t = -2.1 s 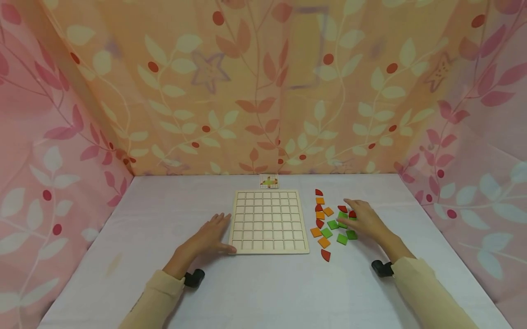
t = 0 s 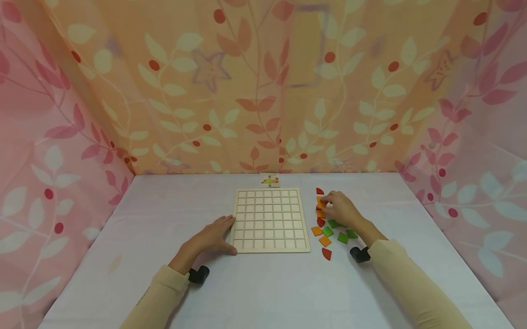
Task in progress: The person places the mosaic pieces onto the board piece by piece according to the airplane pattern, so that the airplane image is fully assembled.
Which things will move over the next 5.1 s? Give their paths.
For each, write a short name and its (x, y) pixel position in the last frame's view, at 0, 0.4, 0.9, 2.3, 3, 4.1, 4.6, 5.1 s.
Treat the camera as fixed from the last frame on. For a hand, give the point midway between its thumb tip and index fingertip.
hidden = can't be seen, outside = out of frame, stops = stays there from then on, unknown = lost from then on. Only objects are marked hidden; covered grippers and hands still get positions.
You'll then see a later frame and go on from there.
orange square tile: (321, 206) (308, 208) (297, 214) stops
right hand: (320, 207) (306, 210) (297, 216) (297, 211) (312, 191) (317, 191) stops

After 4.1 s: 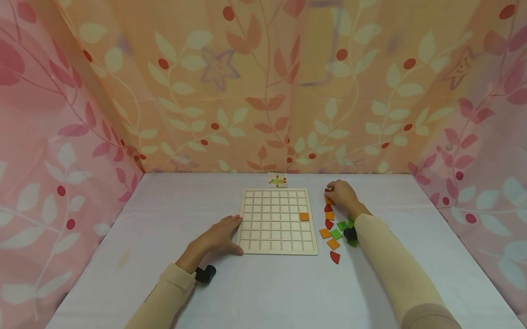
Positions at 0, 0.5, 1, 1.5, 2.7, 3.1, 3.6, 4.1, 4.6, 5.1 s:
red quarter-circle tile: (329, 190) (329, 190) (329, 189) (326, 189) (319, 195) (314, 197) (309, 200) (305, 204) (303, 206) (303, 208)
right hand: (326, 192) (326, 193) (326, 194) (323, 192) (315, 198) (310, 199) (305, 202) (300, 207) stops

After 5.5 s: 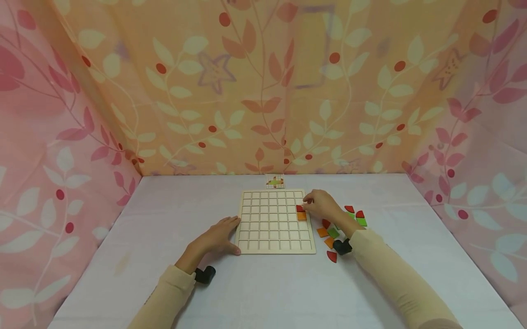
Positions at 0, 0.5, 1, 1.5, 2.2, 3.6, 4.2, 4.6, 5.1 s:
red quarter-circle tile: (349, 208) (349, 208) (349, 208) (349, 208) (357, 204) (358, 202) (354, 201) (350, 201) (344, 208)
right hand: (302, 205) (313, 202) (331, 202) (346, 208) (356, 207) (356, 209) (350, 207) (348, 205) (345, 209)

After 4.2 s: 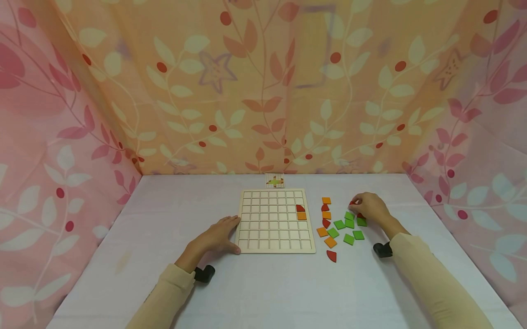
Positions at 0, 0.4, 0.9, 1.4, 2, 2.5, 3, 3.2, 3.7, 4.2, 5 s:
red quarter-circle tile: (354, 201) (350, 201) (344, 208) (343, 210) (344, 205) (345, 203) (342, 201) (341, 201) (338, 201) (331, 203) (316, 209)
right hand: (350, 207) (348, 205) (345, 209) (343, 211) (343, 211) (342, 207) (339, 205) (338, 204) (334, 205) (327, 206) (313, 213)

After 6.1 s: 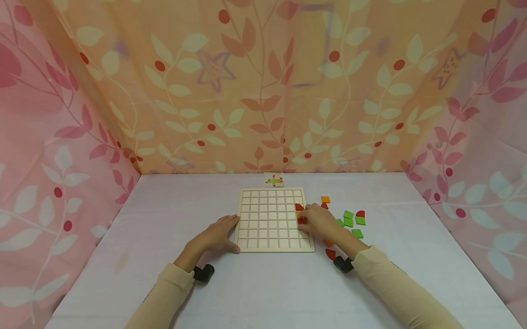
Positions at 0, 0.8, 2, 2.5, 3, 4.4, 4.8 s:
right hand: (297, 226) (298, 224) (319, 200) (321, 199) (323, 200) (320, 201) (314, 203)

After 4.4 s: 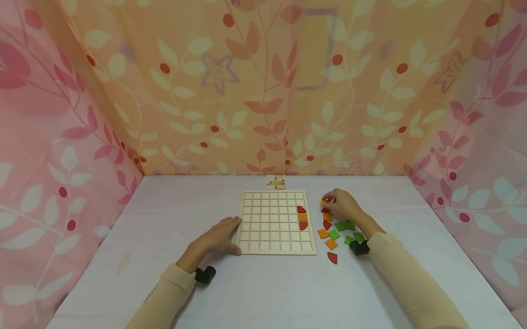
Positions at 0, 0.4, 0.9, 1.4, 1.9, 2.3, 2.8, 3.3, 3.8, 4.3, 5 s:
orange square tile: (324, 202) (318, 204) (309, 205) (300, 208) (294, 214) stops
right hand: (322, 204) (316, 205) (306, 208) (296, 212) (290, 217) (289, 218) (289, 219) (291, 217) (301, 218) (310, 224) (319, 237)

